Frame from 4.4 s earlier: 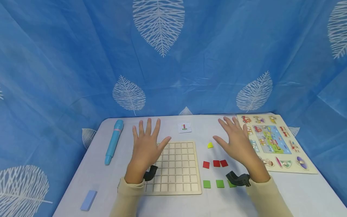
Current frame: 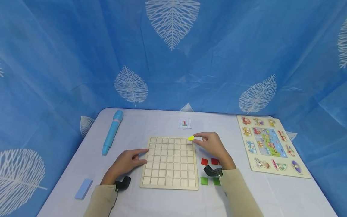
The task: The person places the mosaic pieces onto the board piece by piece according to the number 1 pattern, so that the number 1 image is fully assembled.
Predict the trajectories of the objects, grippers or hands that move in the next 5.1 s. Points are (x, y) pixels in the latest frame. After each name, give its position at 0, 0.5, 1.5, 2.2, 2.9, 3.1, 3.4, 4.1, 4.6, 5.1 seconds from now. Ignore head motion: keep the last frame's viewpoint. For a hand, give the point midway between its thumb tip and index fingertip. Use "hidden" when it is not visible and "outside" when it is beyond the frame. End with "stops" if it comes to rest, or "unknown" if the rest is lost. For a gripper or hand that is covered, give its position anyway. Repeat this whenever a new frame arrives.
yellow mosaic tile: (191, 138) (180, 140) (166, 146) stops
right hand: (194, 140) (182, 141) (168, 146) (168, 146) (168, 146) (168, 146) (168, 145) (181, 140) (194, 149) (211, 160)

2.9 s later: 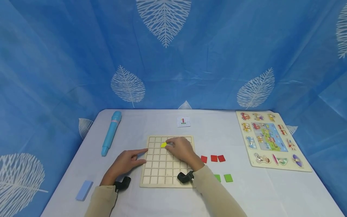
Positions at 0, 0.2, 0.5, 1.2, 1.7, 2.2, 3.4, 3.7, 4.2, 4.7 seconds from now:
right hand: (166, 145) (166, 145) (167, 144) (179, 138) (192, 147) (210, 157) (207, 161) (207, 161) (206, 160) (206, 156)

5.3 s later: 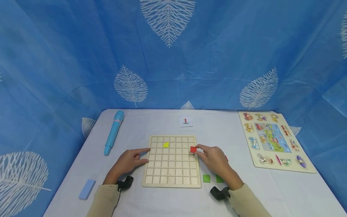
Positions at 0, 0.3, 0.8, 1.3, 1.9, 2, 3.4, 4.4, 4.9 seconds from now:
red square mosaic tile: (194, 149) (190, 147) (179, 145) (175, 144) (172, 144) stops
right hand: (197, 151) (193, 149) (182, 147) (177, 144) (174, 144) (174, 144) (178, 144) (212, 158) (221, 160)

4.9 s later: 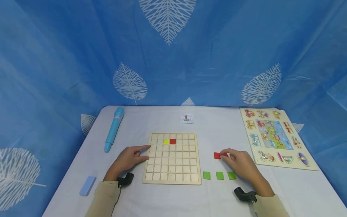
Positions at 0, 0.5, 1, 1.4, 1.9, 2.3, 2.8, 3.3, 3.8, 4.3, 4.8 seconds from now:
red square mosaic tile: (217, 156) (217, 156) (216, 155) (216, 155) (216, 155) (216, 155) (214, 151) (204, 147) (190, 147) (177, 143) (174, 145)
right hand: (222, 157) (221, 158) (221, 158) (220, 158) (220, 158) (221, 157) (218, 153) (208, 150) (194, 150) (179, 145) (176, 146)

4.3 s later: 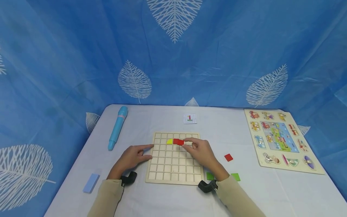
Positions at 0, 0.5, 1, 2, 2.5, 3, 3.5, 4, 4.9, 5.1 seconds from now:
red square mosaic tile: (181, 142) (178, 145) (177, 146) stops
right hand: (183, 145) (180, 146) (179, 147) (178, 148) (181, 146) (199, 142) (222, 149) (231, 157) stops

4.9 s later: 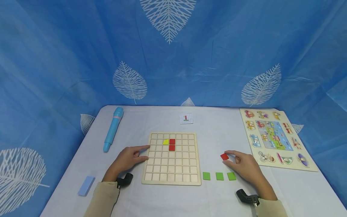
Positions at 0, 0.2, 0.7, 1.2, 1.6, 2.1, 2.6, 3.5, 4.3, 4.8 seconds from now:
red square mosaic tile: (224, 157) (224, 156) (224, 156) (221, 154) (218, 154) (215, 149) (203, 147) (188, 147) (174, 152) (172, 154)
right hand: (226, 158) (226, 158) (225, 157) (222, 155) (220, 156) (216, 151) (204, 149) (188, 149) (174, 155) (172, 155)

